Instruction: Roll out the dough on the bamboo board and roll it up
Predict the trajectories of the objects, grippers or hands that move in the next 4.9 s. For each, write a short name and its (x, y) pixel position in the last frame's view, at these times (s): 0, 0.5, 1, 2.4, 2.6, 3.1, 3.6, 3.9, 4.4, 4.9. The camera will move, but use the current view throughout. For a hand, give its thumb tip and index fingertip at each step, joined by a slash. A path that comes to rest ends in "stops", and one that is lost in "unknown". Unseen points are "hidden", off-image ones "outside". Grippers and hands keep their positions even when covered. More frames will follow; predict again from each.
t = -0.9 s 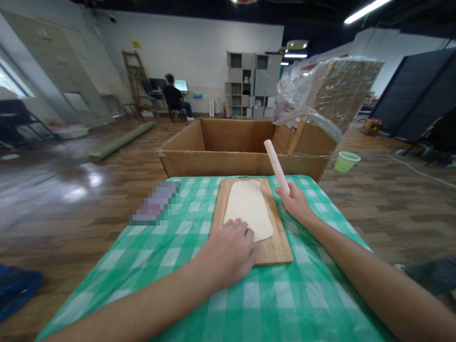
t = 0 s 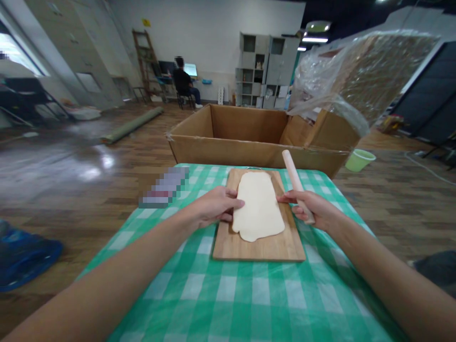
wooden rolling pin: (297, 185) (291, 187) (293, 181) (280, 167) (282, 165) (284, 161) (279, 170) (276, 177) (256, 205) (235, 224)
flat sheet of pale dough: (257, 204) (256, 223) (255, 224) (257, 223) (257, 217) (260, 210) (261, 206) (260, 206) (260, 196) (258, 201)
left hand: (248, 207)/(246, 203) (243, 207)/(232, 219) (254, 184)/(252, 181) (264, 184)/(258, 183) (266, 178)/(263, 175) (255, 232)/(257, 201) (255, 245)/(258, 218) (255, 242)/(256, 222) (242, 238)/(255, 237) (245, 237)/(251, 231)
right hand: (285, 196)/(283, 198) (281, 200)/(284, 202) (280, 190)/(277, 186) (271, 180)/(267, 176) (272, 178)/(269, 174) (274, 174)/(275, 174) (280, 188)/(287, 198) (282, 198)/(292, 209) (267, 231)/(276, 231) (256, 239)/(267, 243)

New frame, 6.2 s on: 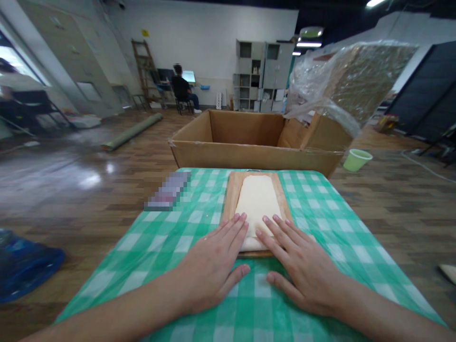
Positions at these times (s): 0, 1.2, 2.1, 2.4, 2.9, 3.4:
wooden rolling pin: (252, 245) (254, 235) (253, 229) (251, 240) (255, 237) (263, 225)
left hand: (247, 269)/(251, 229) (247, 241)/(246, 213) (244, 221)/(244, 198) (247, 254)/(246, 215) (252, 250)/(252, 216) (255, 226)/(251, 201)
right hand: (267, 280)/(257, 234) (261, 251)/(257, 216) (256, 245)/(254, 209) (258, 272)/(255, 222) (266, 255)/(260, 218) (266, 216)/(259, 200)

